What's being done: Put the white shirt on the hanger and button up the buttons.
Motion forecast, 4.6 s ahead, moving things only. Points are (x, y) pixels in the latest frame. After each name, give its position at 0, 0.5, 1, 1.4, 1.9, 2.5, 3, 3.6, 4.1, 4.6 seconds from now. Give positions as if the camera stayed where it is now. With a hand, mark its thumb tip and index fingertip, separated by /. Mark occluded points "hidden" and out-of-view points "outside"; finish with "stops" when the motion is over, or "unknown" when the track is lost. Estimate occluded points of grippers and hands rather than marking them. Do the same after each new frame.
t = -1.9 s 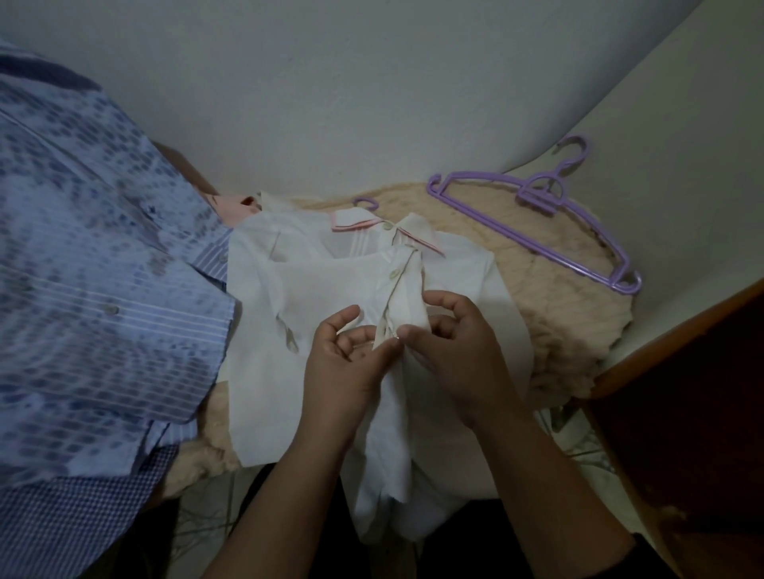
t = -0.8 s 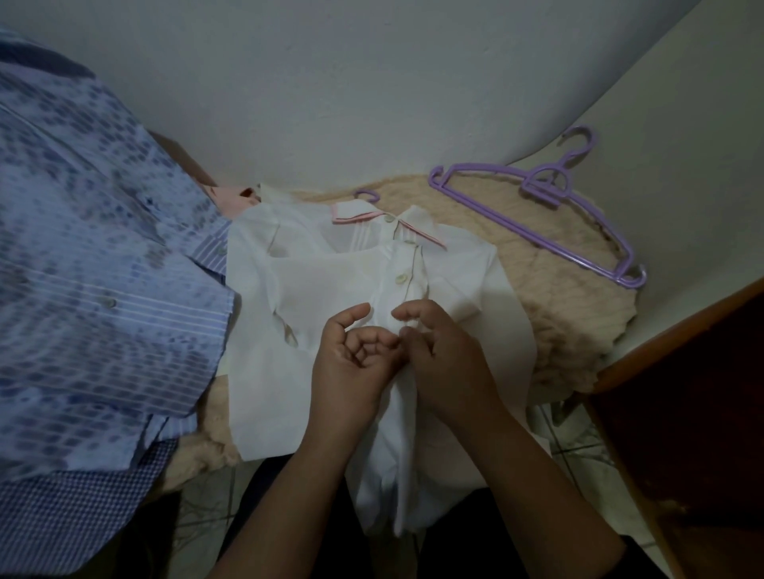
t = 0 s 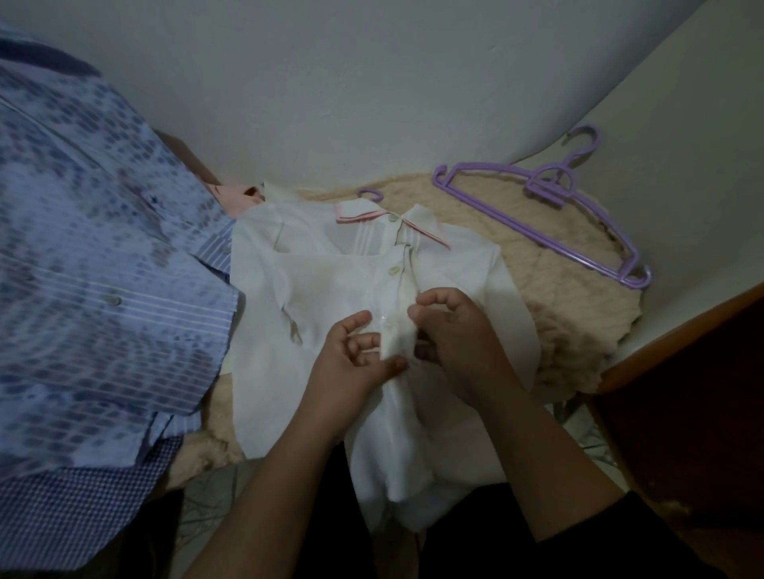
white shirt with pink-trimmed collar: (396, 346) (384, 352) (377, 337) (376, 299) (375, 296) (374, 226) hidden hidden hidden hidden
purple plastic hanger: (371, 197) (371, 197) (371, 197) (371, 197) (380, 217) (379, 80) hidden hidden hidden hidden
left hand: (404, 361)/(372, 315) (357, 357)/(351, 295) (347, 303)/(335, 274) (358, 203)/(351, 179) (364, 199)/(355, 185) (312, 67)/(312, 19) unknown
right hand: (405, 308)/(413, 299) (413, 328)/(418, 314) (407, 312)/(401, 297) (403, 216)/(400, 206) (382, 209)/(379, 202) (396, 67)/(385, 67) unknown

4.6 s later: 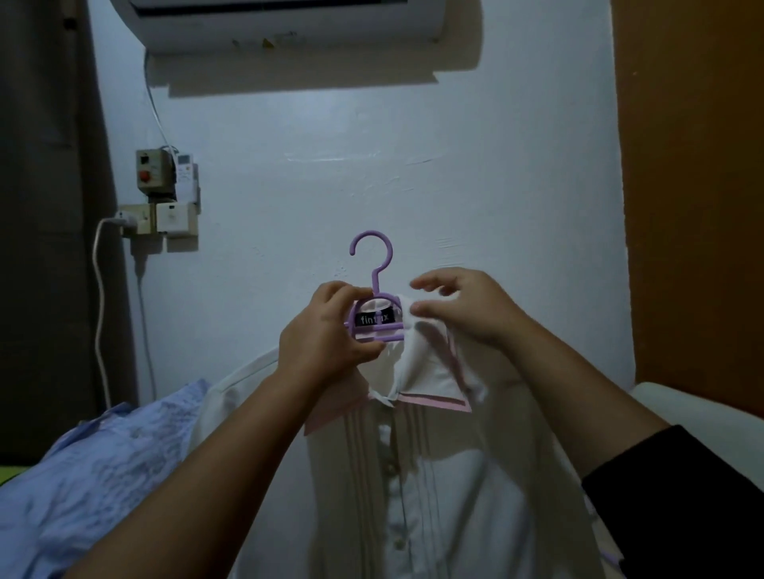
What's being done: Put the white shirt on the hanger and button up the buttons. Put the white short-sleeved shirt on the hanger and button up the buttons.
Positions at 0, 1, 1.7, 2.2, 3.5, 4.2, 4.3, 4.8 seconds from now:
white shirt with pink-trimmed collar: (400, 484) (356, 467) (234, 455) (144, 523) (253, 574) stops
purple plastic hanger: (376, 318) (371, 298) (235, 317) hidden hidden hidden hidden hidden
left hand: (385, 342)/(371, 292) (288, 381)/(274, 309) (158, 387)/(132, 337) (39, 445)/(25, 420) (365, 558)/(361, 534) outside/(396, 563) outside/(408, 569) outside
right hand: (408, 305)/(409, 282) (369, 317)/(377, 278) (245, 335)/(272, 296) (140, 424)/(170, 394) (386, 564)/(396, 545) outside outside outside/(514, 578)

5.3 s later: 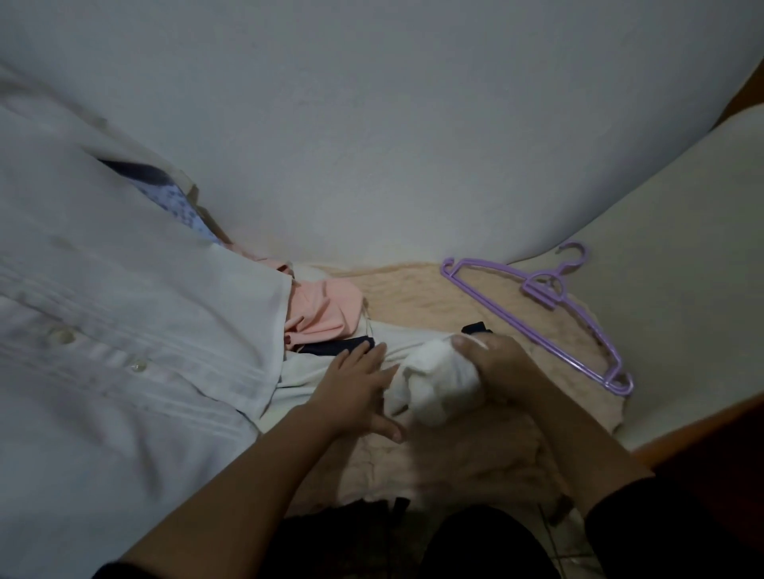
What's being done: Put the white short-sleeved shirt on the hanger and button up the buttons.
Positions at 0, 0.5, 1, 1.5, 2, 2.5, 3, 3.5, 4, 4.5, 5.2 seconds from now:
cream shirt with navy collar band: (418, 376) (433, 387) (455, 387) (424, 372) (429, 378) (444, 422) (403, 493) (312, 536) (70, 562) outside hidden
left hand: (404, 435)/(405, 357) (406, 422)/(395, 348) (400, 414)/(389, 344) (342, 372)/(345, 336) (388, 383)/(372, 361) (339, 468)/(321, 414) (211, 533)/(201, 453) (114, 535)/(142, 479) outside unknown
right hand: (454, 335)/(454, 341) (470, 360)/(485, 330) (537, 363)/(541, 379) (409, 391)/(415, 372) (436, 402)/(437, 405) (398, 530)/(389, 530) (293, 463)/(271, 463) (146, 452)/(156, 455) (88, 372)/(31, 369) (194, 345)/(88, 353) (687, 88)/(662, 78)

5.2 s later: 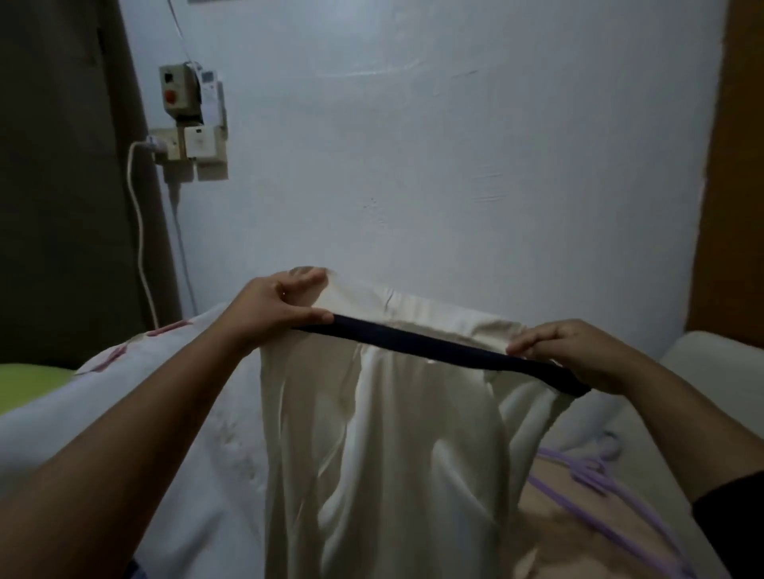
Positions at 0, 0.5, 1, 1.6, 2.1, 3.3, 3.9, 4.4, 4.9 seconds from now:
cream shirt with navy collar band: (400, 442) (505, 413) (503, 309) (473, 482) (485, 535) (485, 535) (478, 560) (471, 564) (464, 537)
purple plastic hanger: (593, 487) (593, 487) (593, 487) (593, 487) (593, 487) (559, 437) (503, 417) (472, 423) (448, 419)
left hand: (332, 312)/(327, 267) (396, 264)/(383, 211) (382, 187)/(360, 133) (409, 416)/(398, 380) (449, 465)/(444, 438) (503, 533)/(489, 511) (420, 487)/(407, 479) (405, 468)/(394, 459) (430, 450)/(447, 459)
right hand: (527, 355)/(510, 356) (671, 303)/(641, 264) (693, 147)/(700, 97) (542, 436)/(543, 408) (565, 492)/(560, 479) (603, 539)/(640, 509) (546, 522)/(572, 491) (539, 536)/(537, 477) (501, 539)/(507, 476)

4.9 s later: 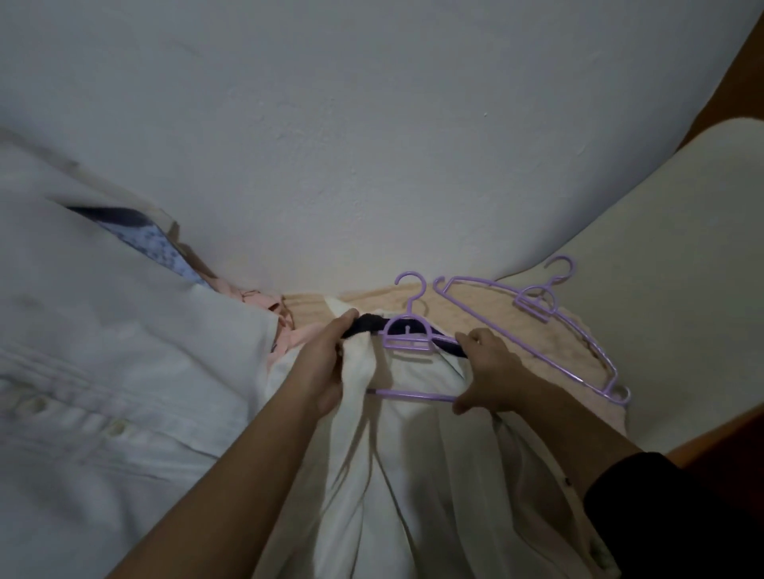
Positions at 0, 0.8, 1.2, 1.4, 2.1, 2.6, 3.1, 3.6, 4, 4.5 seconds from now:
cream shirt with navy collar band: (412, 460) (398, 453) (410, 451) (413, 451) (423, 446) (421, 447) (425, 447) (425, 447) (416, 448) (402, 449)
purple plastic hanger: (408, 361) (393, 377) (393, 377) (394, 376) (391, 361) (400, 367) (394, 375) (395, 372) (381, 373) (388, 348)
left hand: (354, 318)/(379, 323) (381, 414)/(367, 341) (375, 417)/(368, 352) (372, 419)/(368, 351) (354, 402)/(365, 338) (362, 408)/(375, 344) (359, 419)/(370, 351) (361, 416)/(372, 347) (346, 412)/(354, 351) (362, 383)/(335, 343)
right hand: (446, 407)/(455, 331) (427, 419)/(435, 350) (469, 352)/(477, 364) (480, 363)/(485, 373) (508, 333)/(495, 325) (493, 335)/(487, 324) (492, 360)/(495, 335) (489, 353)/(485, 333) (528, 340)/(515, 319) (430, 381)/(435, 351)

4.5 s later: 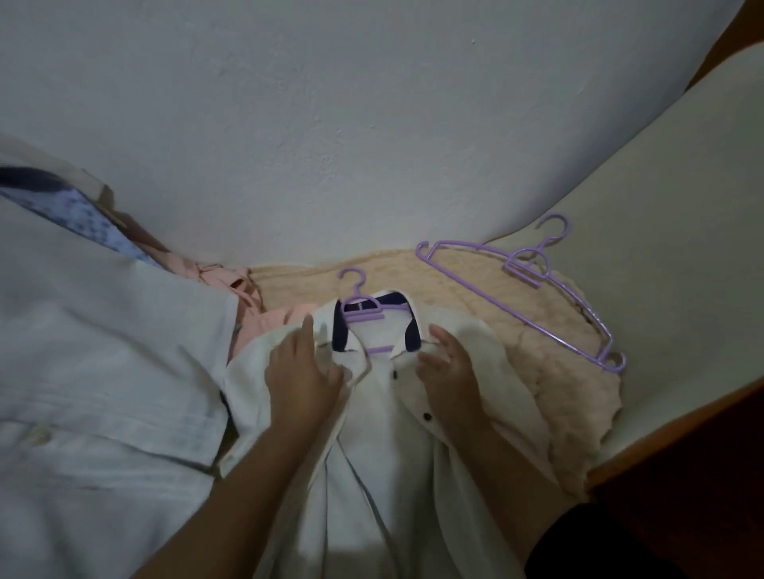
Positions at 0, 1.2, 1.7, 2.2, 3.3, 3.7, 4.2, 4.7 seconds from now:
cream shirt with navy collar band: (382, 442) (393, 444) (392, 440) (392, 442) (392, 442) (393, 443) (396, 462) (405, 481)
left hand: (339, 364)/(307, 321) (382, 394)/(369, 355) (372, 383)/(358, 349) (379, 409)/(358, 372) (390, 401)/(368, 372) (388, 392)/(373, 377) (382, 442)/(359, 415) (402, 483)/(379, 426)
right hand: (413, 360)/(419, 327) (389, 399)/(399, 377) (398, 387)/(414, 362) (397, 385)/(420, 367) (396, 388)/(401, 384) (399, 385)/(407, 373) (433, 431)/(431, 408) (445, 474)/(439, 437)

